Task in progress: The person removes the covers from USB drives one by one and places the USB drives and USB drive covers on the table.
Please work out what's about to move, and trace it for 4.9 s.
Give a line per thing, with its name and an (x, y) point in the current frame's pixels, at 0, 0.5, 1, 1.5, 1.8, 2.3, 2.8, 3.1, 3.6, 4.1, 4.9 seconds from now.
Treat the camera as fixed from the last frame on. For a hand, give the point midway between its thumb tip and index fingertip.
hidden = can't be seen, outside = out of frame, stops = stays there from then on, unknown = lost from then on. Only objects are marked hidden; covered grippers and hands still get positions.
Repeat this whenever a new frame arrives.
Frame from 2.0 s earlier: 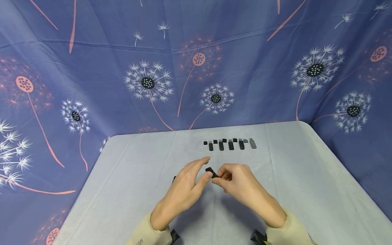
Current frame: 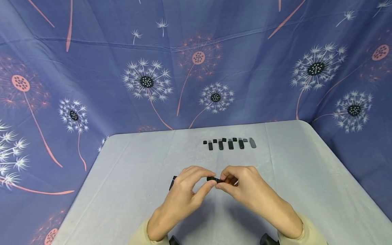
black USB drive with blue collar: (220, 181) (218, 184) (218, 182) (220, 182) (221, 180) (221, 182) (224, 184) (221, 186) (220, 189) (217, 186) (217, 186)
left hand: (220, 180) (218, 182) (215, 180) (217, 181) (217, 180) (217, 182) (219, 184) (216, 187) (215, 189) (214, 185) (214, 186)
right hand: (222, 188) (219, 190) (216, 188) (216, 187) (216, 184) (215, 185) (216, 188) (214, 191) (214, 196) (211, 194) (211, 192)

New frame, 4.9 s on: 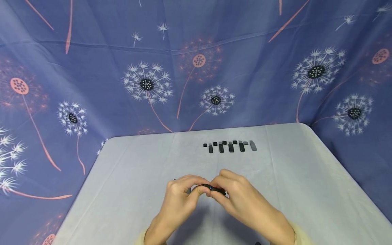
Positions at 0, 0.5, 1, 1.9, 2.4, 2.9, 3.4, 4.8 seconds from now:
black USB drive with blue collar: (218, 191) (219, 192) (224, 184) (220, 157) (215, 141) (212, 136) (209, 134) (204, 146)
small black USB cap: (206, 186) (200, 182) (188, 176) (189, 159) (194, 142) (195, 134) (192, 135) (191, 141)
left hand: (215, 190) (204, 183) (196, 178) (195, 160) (200, 142) (201, 134) (198, 132) (196, 141)
right hand: (212, 196) (216, 198) (220, 191) (222, 157) (218, 141) (214, 136) (210, 133) (206, 144)

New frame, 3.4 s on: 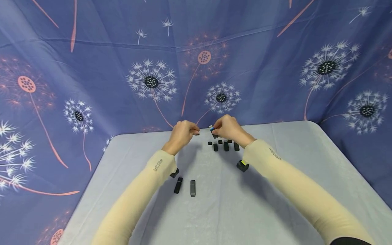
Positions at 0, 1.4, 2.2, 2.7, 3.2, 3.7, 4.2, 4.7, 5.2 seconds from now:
black USB drive with blue collar: (214, 132) (209, 145) (208, 146) (206, 149) stops
small black USB cap: (197, 133) (196, 139) (200, 141) (199, 143) stops
left hand: (203, 131) (201, 139) (203, 142) (203, 142) (205, 142) (205, 143) (205, 142) (205, 153) (205, 162)
right hand: (216, 131) (211, 142) (210, 144) (209, 146) (210, 145) (211, 144) (223, 138) (225, 152) (229, 158)

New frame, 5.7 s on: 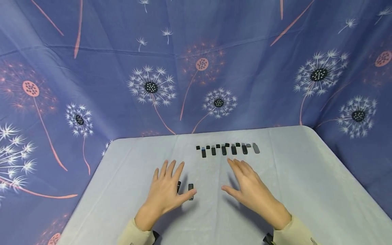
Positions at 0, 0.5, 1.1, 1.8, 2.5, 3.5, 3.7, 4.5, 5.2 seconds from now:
dark gray USB drive: (191, 193) (191, 193) (191, 193) (191, 194) (188, 193) (193, 188) (197, 189) (205, 186) (208, 186)
small dark gray USB cap: (191, 186) (191, 186) (191, 186) (191, 185) (189, 185) (189, 184) (193, 186) (198, 183) (199, 182)
left hand: (193, 177) (182, 175) (181, 170) (184, 182) unknown
right hand: (229, 174) (222, 182) (209, 182) (196, 197) (191, 196) (198, 194) (200, 194) stops

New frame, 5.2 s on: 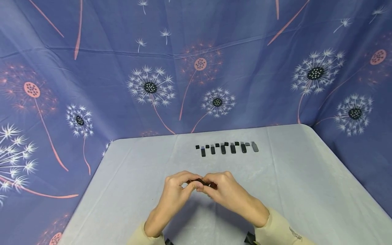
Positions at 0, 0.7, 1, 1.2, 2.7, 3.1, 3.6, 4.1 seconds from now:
right hand: (201, 191) (203, 190) (205, 190) (205, 190) (203, 187) (204, 184) (207, 189) (207, 189)

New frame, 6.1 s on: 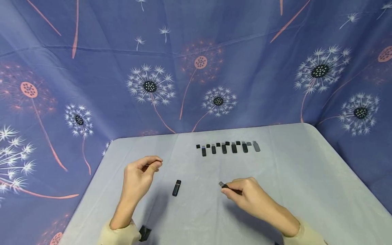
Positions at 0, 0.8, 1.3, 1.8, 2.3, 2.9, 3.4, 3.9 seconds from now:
dark gray USB drive: (225, 186) (225, 167) (222, 150) (216, 140) (207, 136) (200, 141) (197, 148) (195, 151)
small dark gray USB cap: hidden (181, 162) (184, 146) (187, 136) (188, 134) (188, 139) (188, 144) (188, 148)
right hand: (227, 196) (227, 168) (224, 149) (217, 138) (209, 135) (203, 141) (199, 146) (196, 151)

